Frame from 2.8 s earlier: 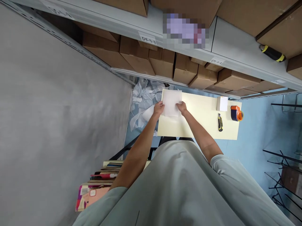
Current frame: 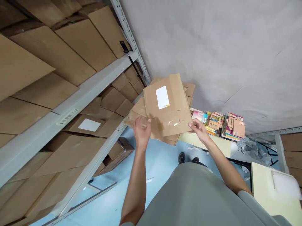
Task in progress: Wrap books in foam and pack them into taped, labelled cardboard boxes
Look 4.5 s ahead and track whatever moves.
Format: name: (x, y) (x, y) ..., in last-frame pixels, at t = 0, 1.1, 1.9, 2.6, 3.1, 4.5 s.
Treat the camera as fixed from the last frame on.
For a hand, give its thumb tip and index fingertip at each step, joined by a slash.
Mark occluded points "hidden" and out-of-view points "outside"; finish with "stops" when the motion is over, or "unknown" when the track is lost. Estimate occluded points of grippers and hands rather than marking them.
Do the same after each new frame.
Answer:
small brown cardboard box: (165, 107) outside outside outside outside outside
left hand: (150, 120)/(145, 117) outside outside outside outside outside
right hand: (189, 124)/(190, 125) outside outside outside outside outside

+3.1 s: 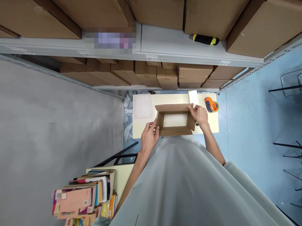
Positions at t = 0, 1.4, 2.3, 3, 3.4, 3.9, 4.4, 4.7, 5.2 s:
orange and blue tape dispenser: (211, 105) (211, 105) (209, 104) (172, 117) (167, 122) (166, 128) (162, 143) (158, 150) (156, 153)
left hand: (158, 127)/(158, 119) (163, 123)/(161, 115) (163, 121)/(161, 114) (164, 123)/(163, 115) (148, 121)/(158, 117) (146, 124)/(157, 123) (136, 151)/(140, 142) (131, 158)/(134, 154) (134, 161)/(138, 147)
right hand: (188, 107)/(192, 112) (203, 110)/(204, 106) (207, 110)/(209, 112) (172, 123)/(181, 120) (167, 128)/(177, 123) (166, 135)/(177, 128) (167, 152)/(162, 142) (165, 157)/(159, 150) (165, 160)/(157, 153)

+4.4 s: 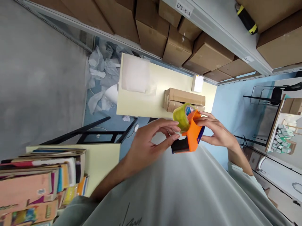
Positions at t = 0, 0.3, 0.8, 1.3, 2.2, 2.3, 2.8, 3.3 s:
orange and blue tape dispenser: (190, 129) (190, 136) (192, 139) (193, 135) (203, 131) (202, 131) (205, 135) (207, 140)
left hand: (179, 135)/(178, 125) (175, 142)/(177, 138) (181, 147)/(179, 130) (179, 133)/(176, 112) (195, 130)/(192, 115) (198, 128)/(193, 114) (191, 132)/(193, 122) (188, 143)/(200, 148)
right hand: (194, 139)/(191, 128) (196, 143)/(192, 135) (200, 146)/(194, 139) (198, 144)/(195, 138) (206, 141)/(207, 132) (206, 142)/(207, 132) (208, 145)/(210, 135) (210, 147)/(211, 138)

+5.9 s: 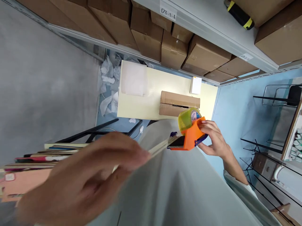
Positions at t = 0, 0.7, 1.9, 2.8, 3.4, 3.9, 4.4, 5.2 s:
small brown cardboard box: (179, 104) (179, 104) (179, 104) (185, 108) (181, 109) (182, 108) (179, 105) (178, 105)
orange and blue tape dispenser: (190, 132) (176, 108) (173, 103) (184, 107) (209, 113) (206, 112) (205, 112) (202, 112)
left hand: (134, 159)/(125, 161) (155, 104)/(153, 100) (165, 101)/(160, 96) (172, 116)/(179, 94) (166, 116)/(170, 95) (166, 118)/(169, 97) (184, 121)/(187, 104) (181, 120)/(185, 107)
right hand: (194, 141)/(195, 132) (179, 110)/(189, 107) (174, 105)/(185, 102) (183, 109)/(191, 107) (206, 114)/(211, 114) (202, 113)/(206, 111) (201, 114)/(204, 113) (199, 113)/(201, 113)

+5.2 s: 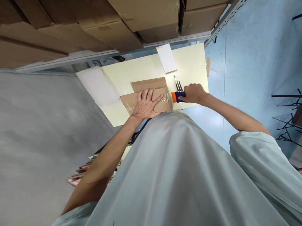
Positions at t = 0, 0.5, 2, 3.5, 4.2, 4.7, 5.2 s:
small brown cardboard box: (149, 98) (147, 99) (128, 111) (125, 102) (131, 103) (127, 87) (99, 94)
orange and blue tape dispenser: (179, 97) (191, 94) (193, 78) stops
left hand: (163, 113)/(163, 95) (163, 113)/(163, 95) (132, 107)/(129, 101) (116, 107)/(100, 97) (144, 115)/(125, 99) (140, 101)/(123, 90) (104, 100)/(99, 93)
right hand: (180, 97)/(185, 94) (174, 98)/(177, 97) (159, 94)/(158, 93) (168, 93)/(170, 84) (161, 107)/(163, 85) unknown

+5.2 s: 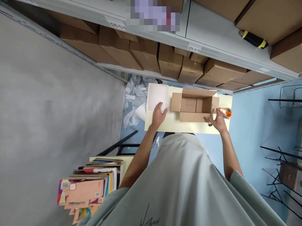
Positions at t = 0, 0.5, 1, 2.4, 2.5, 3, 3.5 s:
white foam-wrapped book: (158, 97) (157, 97) (153, 98) (209, 110) (209, 111) (207, 98) (197, 102)
left hand: (167, 108)/(164, 102) (153, 101)/(150, 98) (149, 95)/(147, 100) (214, 114)/(204, 110) (214, 114)/(203, 109) (188, 108)/(183, 100) (180, 108)/(175, 99)
right hand: (205, 115)/(213, 106) (159, 102)/(166, 100) (155, 101)/(158, 102) (216, 112)/(215, 105) (215, 112)/(212, 106) (215, 105)/(212, 99) (198, 105)/(193, 105)

